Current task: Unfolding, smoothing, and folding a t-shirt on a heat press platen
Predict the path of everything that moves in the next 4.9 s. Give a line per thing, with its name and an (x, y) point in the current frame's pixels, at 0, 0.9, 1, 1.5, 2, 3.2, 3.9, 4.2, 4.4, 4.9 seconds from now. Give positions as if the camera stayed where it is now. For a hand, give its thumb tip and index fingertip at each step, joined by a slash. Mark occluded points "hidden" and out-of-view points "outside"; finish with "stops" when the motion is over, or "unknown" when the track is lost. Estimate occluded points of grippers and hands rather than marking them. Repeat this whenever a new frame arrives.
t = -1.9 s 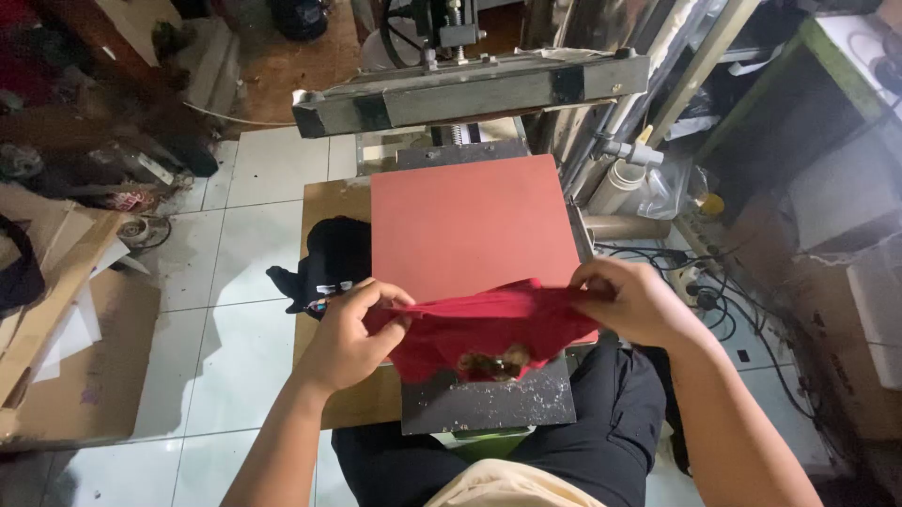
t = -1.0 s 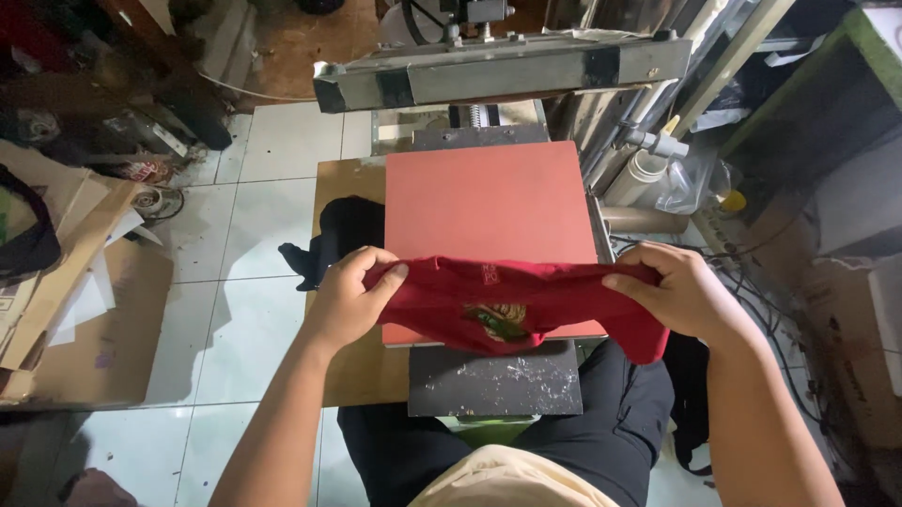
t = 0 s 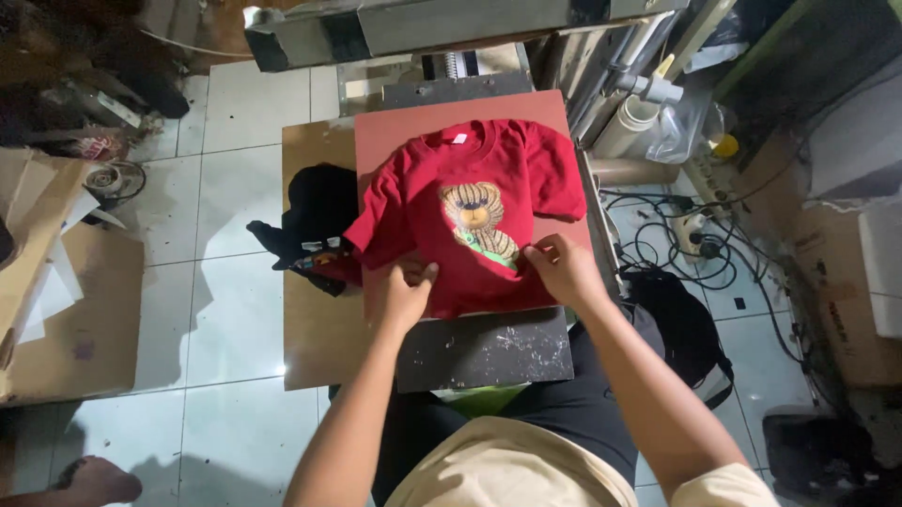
red t-shirt with bear print: (475, 218) (481, 249) (483, 251) (488, 264) (487, 273) (478, 254) (477, 271) (480, 286) (480, 286) (476, 280)
left hand: (440, 266)/(422, 270) (426, 261)/(415, 255) (416, 272)/(398, 256) (419, 287)/(408, 280) (373, 264)/(372, 254) (413, 306)/(375, 294) (391, 321)/(385, 323) (397, 313)/(376, 306) (452, 283)/(447, 271) (464, 259)/(450, 235)
right hand: (527, 251)/(539, 247) (525, 257)/(526, 267) (533, 248)/(542, 256) (568, 259)/(576, 258) (612, 246)/(611, 233) (576, 299)/(573, 278) (583, 295)/(588, 288) (580, 297)/(593, 278) (521, 280)/(520, 255) (477, 251)/(482, 215)

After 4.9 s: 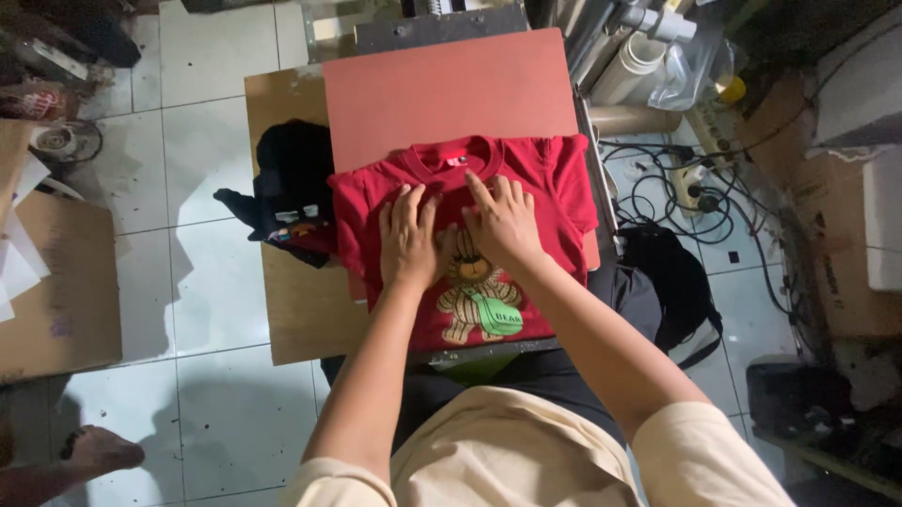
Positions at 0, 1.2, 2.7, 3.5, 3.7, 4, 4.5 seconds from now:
right hand: (467, 214)/(471, 174) (462, 214)/(450, 178) (462, 214)/(456, 177) (457, 218)/(454, 169) (458, 218)/(452, 173) (460, 218)/(456, 178) (479, 245)/(484, 205)

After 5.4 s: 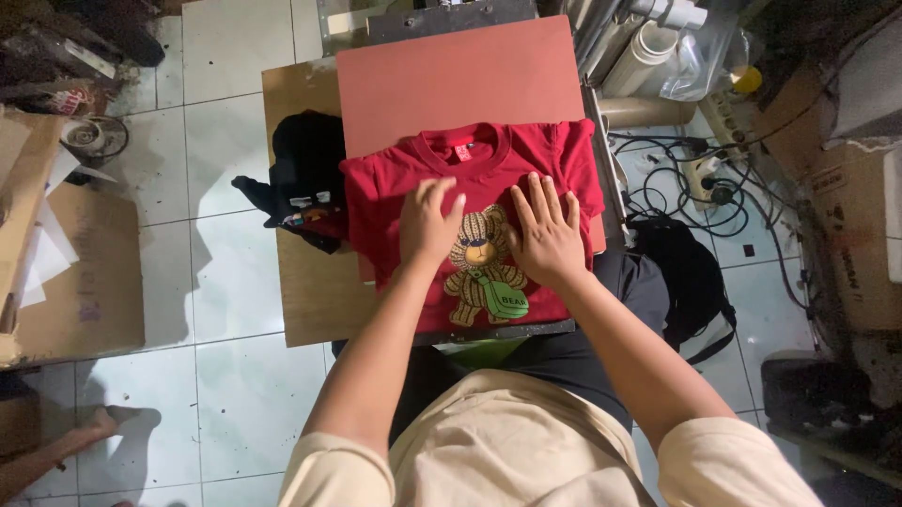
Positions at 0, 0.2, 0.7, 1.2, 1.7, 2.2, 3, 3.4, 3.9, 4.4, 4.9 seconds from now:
red t-shirt with bear print: (475, 232) (477, 232) (482, 232) (478, 253) (474, 265) (482, 266) (481, 271) stops
left hand: (465, 199)/(455, 181) (464, 171)/(455, 150) (466, 176)/(457, 178) (469, 221)/(466, 220) (477, 235)/(469, 214) (473, 224)/(470, 216) (465, 229)/(475, 227) (480, 234)/(469, 196) (477, 233)/(475, 203) (479, 233)/(472, 222) (472, 239)/(468, 218)
right hand: (505, 233)/(514, 189) (505, 231)/(512, 189) (504, 230)/(511, 188) (489, 233)/(495, 179) (485, 231)/(489, 215) (489, 219)/(485, 210) (480, 233)/(478, 207) (490, 227)/(482, 201) (485, 233)/(480, 199) (489, 235)/(482, 202) (480, 248)/(488, 221)

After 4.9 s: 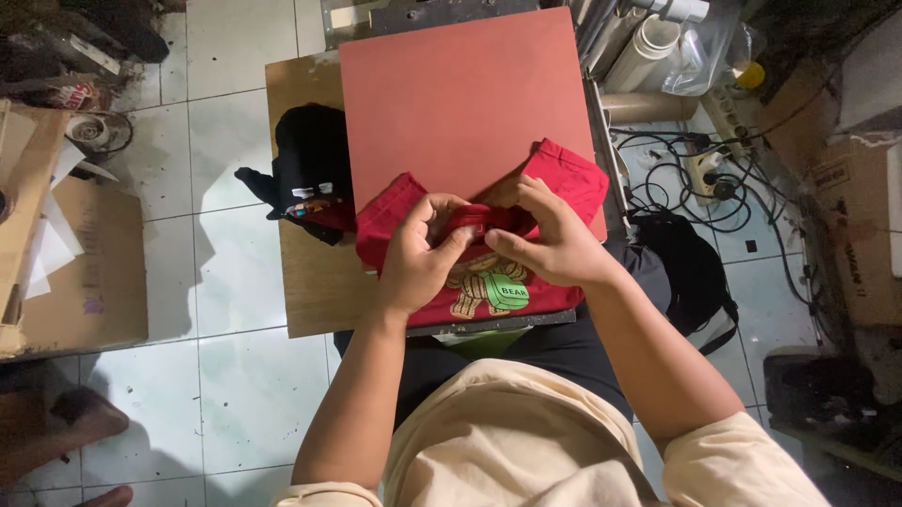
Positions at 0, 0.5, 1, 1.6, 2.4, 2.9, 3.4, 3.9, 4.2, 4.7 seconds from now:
red t-shirt with bear print: (482, 266) (483, 268) (482, 269) (484, 271) (483, 273) (480, 274) (480, 274) (482, 277) (480, 269) (476, 198)
left hand: (473, 229)/(468, 209) (475, 234)/(467, 200) (475, 225)/(464, 193) (483, 229)/(478, 201) (478, 225)/(474, 218) (471, 222)/(470, 201) (471, 223)/(464, 193) (446, 242)/(425, 231) (405, 245)/(395, 239) (372, 141)/(339, 93)
right hand: (480, 238)/(489, 212) (485, 227)/(485, 213) (484, 229)/(488, 221) (484, 231)/(487, 214) (494, 222)/(493, 200) (491, 235)/(496, 187) (499, 228)/(495, 195) (523, 243)/(530, 209) (558, 233)/(567, 219) (588, 116)/(599, 59)

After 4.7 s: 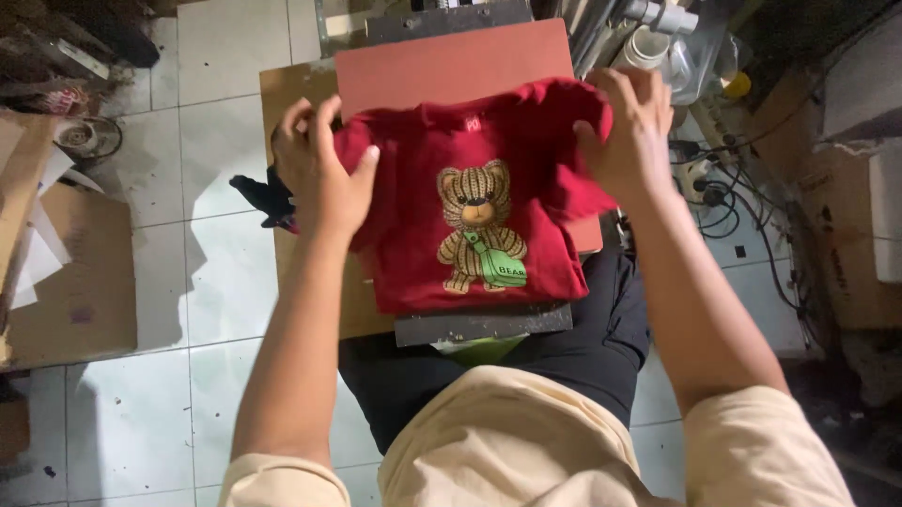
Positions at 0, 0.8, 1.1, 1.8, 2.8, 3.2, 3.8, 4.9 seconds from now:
red t-shirt with bear print: (476, 208) (471, 205) (483, 202) (494, 241) (468, 153) (471, 162) (470, 164) (474, 123)
left hand: (373, 151)/(340, 105) (372, 226)/(364, 236) (372, 199)/(360, 207) (356, 207)/(328, 168) (365, 195)/(359, 202) (384, 229)/(374, 234) (384, 240)/(374, 246) (267, 88)/(284, 90)
right hand: (586, 128)/(597, 72) (552, 212)/(557, 220) (571, 184)/(576, 167) (609, 214)/(616, 143) (563, 174)/(571, 172) (575, 193)/(587, 194) (581, 197)/(591, 200) (660, 67)/(674, 23)

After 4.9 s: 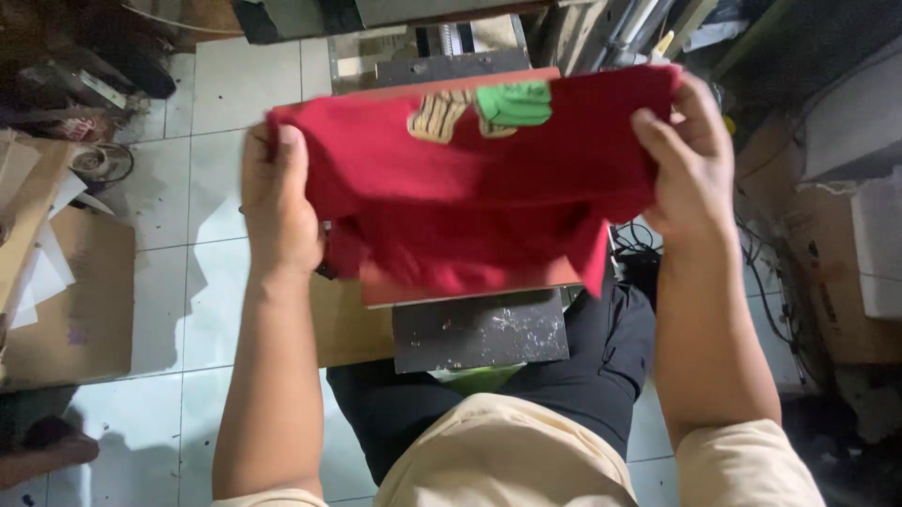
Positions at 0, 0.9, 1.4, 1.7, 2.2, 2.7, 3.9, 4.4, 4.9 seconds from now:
red t-shirt with bear print: (472, 162) (463, 196) (463, 200) (465, 207) (489, 198) (488, 98) (465, 188) (467, 187) (464, 165)
salmon-pink heat press platen: (467, 186) (467, 186) (467, 186) (467, 186) (467, 186) (467, 186) (467, 186) (468, 174) (466, 143)
left hand: (287, 129)/(300, 129) (379, 254)/(372, 255) (378, 271)/(367, 273) (375, 270)/(368, 274) (321, 227)/(321, 228) (279, 75)/(283, 77) (376, 265)/(358, 260) (397, 308)/(356, 278) (394, 279)/(352, 254)
right hand: (639, 117)/(651, 79) (560, 234)/(566, 235) (572, 245)/(581, 250) (570, 263)/(578, 265) (649, 193)/(644, 182) (663, 58)/(677, 17) (567, 251)/(585, 242) (561, 291)/(593, 246) (559, 262)/(588, 215)

